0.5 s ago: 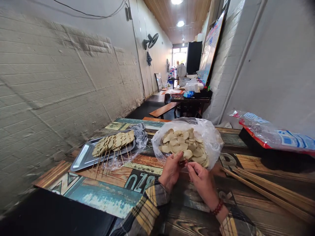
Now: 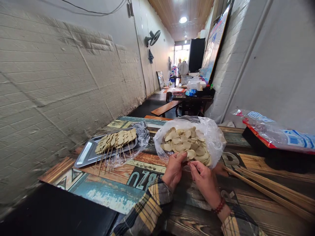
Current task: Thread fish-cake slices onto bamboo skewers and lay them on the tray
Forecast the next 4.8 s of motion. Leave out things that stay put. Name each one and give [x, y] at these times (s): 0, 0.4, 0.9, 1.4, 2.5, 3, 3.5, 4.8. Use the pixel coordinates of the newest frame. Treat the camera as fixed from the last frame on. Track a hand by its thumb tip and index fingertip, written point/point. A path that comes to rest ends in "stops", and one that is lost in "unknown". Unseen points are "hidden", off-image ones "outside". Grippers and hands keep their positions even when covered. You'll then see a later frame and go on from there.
bamboo skewer with fish-cake slices: [190, 155] [191, 158] [187, 160] [188, 160] [185, 162] [188, 159] [189, 158] [187, 156]
left hand: [188, 153]/[188, 156] [186, 151]/[186, 152] [183, 149]/[182, 149] [184, 151]/[183, 153] [178, 148]/[176, 147] [180, 147]/[182, 150] [182, 150]/[184, 151] [186, 153]/[185, 152]

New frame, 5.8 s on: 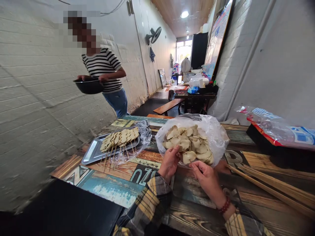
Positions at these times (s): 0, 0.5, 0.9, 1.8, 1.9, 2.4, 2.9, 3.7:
bamboo skewer with fish-cake slices: [188, 157] [187, 158] [189, 157] [183, 160] [184, 159] [185, 162] [188, 162] hidden
left hand: [180, 145]/[181, 147] [182, 147]/[181, 146] [185, 148]/[183, 148] [175, 143]/[175, 145] [176, 144]/[175, 145] [179, 148]/[177, 146] [181, 149]/[179, 147] [175, 143]/[176, 143]
right hand: [191, 163]/[190, 171] [190, 164]/[190, 172] [191, 164]/[191, 173] [189, 167]/[190, 176] [189, 167]/[190, 175] [190, 173]/[192, 177] [189, 169]/[193, 177] unknown

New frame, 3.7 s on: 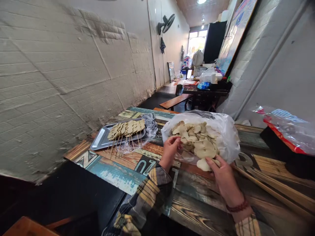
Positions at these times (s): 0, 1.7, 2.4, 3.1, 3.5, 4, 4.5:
bamboo skewer with fish-cake slices: hidden [194, 156] [208, 150] [208, 150] [205, 150] stops
left hand: [182, 138]/[182, 138] [189, 145]/[188, 146] [172, 139]/[176, 135] [176, 138]/[175, 138] [184, 145]/[186, 143] [183, 147]/[182, 145] [184, 142]/[180, 137]

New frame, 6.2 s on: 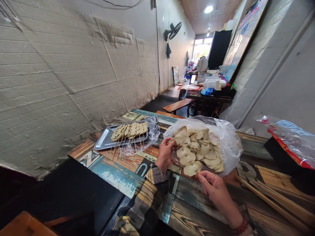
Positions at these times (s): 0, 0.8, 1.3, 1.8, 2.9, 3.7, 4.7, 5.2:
left hand: [176, 141]/[172, 140] [178, 142]/[174, 141] [179, 142]/[175, 141] [181, 142]/[177, 141] [181, 144]/[178, 144] [182, 145]/[180, 145] [185, 147]/[181, 146] [185, 147]/[182, 145]

